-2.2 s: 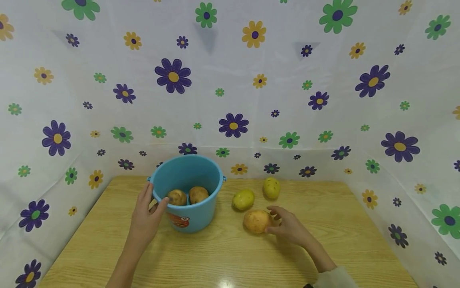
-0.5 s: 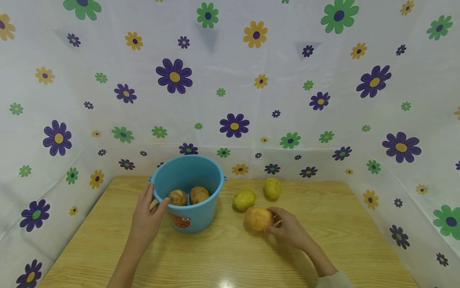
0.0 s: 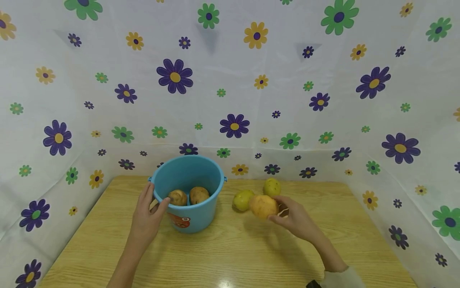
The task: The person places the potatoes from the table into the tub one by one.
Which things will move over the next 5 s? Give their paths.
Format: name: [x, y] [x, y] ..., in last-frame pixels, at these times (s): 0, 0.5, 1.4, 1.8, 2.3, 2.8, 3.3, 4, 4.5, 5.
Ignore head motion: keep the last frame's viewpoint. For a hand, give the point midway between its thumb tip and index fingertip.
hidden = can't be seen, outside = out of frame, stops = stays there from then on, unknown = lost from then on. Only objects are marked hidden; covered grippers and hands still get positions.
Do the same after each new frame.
large orange-brown potato: [264, 207] [266, 192] [263, 182] [255, 179] [236, 175] [213, 175] [196, 180] [201, 189] [205, 196] [205, 196]
right hand: [270, 206] [272, 193] [270, 184] [261, 181] [244, 176] [221, 175] [206, 179] [198, 180] [201, 179] [215, 177]

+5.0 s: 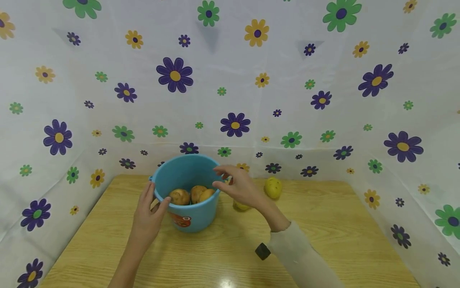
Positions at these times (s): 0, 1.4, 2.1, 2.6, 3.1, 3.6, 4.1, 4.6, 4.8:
right hand: [215, 176] [269, 176] [284, 181] [282, 188] [279, 188] [276, 188] [273, 185] stops

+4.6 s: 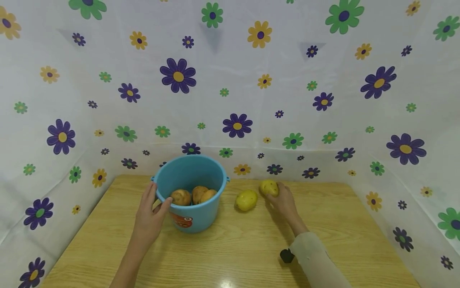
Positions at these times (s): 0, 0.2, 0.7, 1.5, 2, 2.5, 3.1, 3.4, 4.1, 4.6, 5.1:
spotted yellow-green potato: [269, 189] [270, 189] [275, 185] [280, 167] [283, 162] [271, 161] [238, 158] [223, 158] [198, 162] [191, 185] [191, 185]
right hand: [273, 188] [273, 188] [277, 184] [283, 168] [283, 162] [272, 160] [242, 158] [227, 158] [204, 161] [202, 162] [213, 159]

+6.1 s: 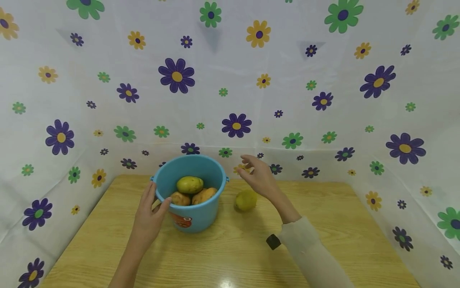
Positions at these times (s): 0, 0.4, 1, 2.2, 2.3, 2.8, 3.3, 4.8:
smooth yellow-green potato: [246, 201] [246, 201] [246, 201] [246, 201] [246, 201] [246, 200] [245, 199] [255, 187]
right hand: [240, 163] [253, 165] [259, 175] [254, 193] [253, 194] [252, 196] [249, 197] [258, 186]

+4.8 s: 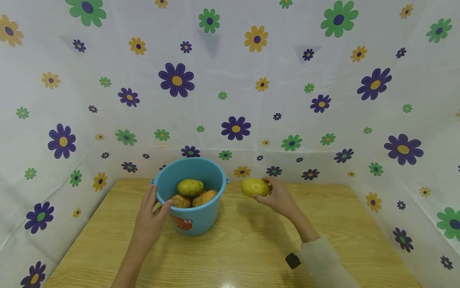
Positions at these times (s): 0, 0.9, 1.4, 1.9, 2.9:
smooth yellow-green potato: [254, 188] [242, 171] [221, 172] [203, 179] [187, 200]
right hand: [258, 188] [246, 173] [226, 173] [209, 179] [196, 182]

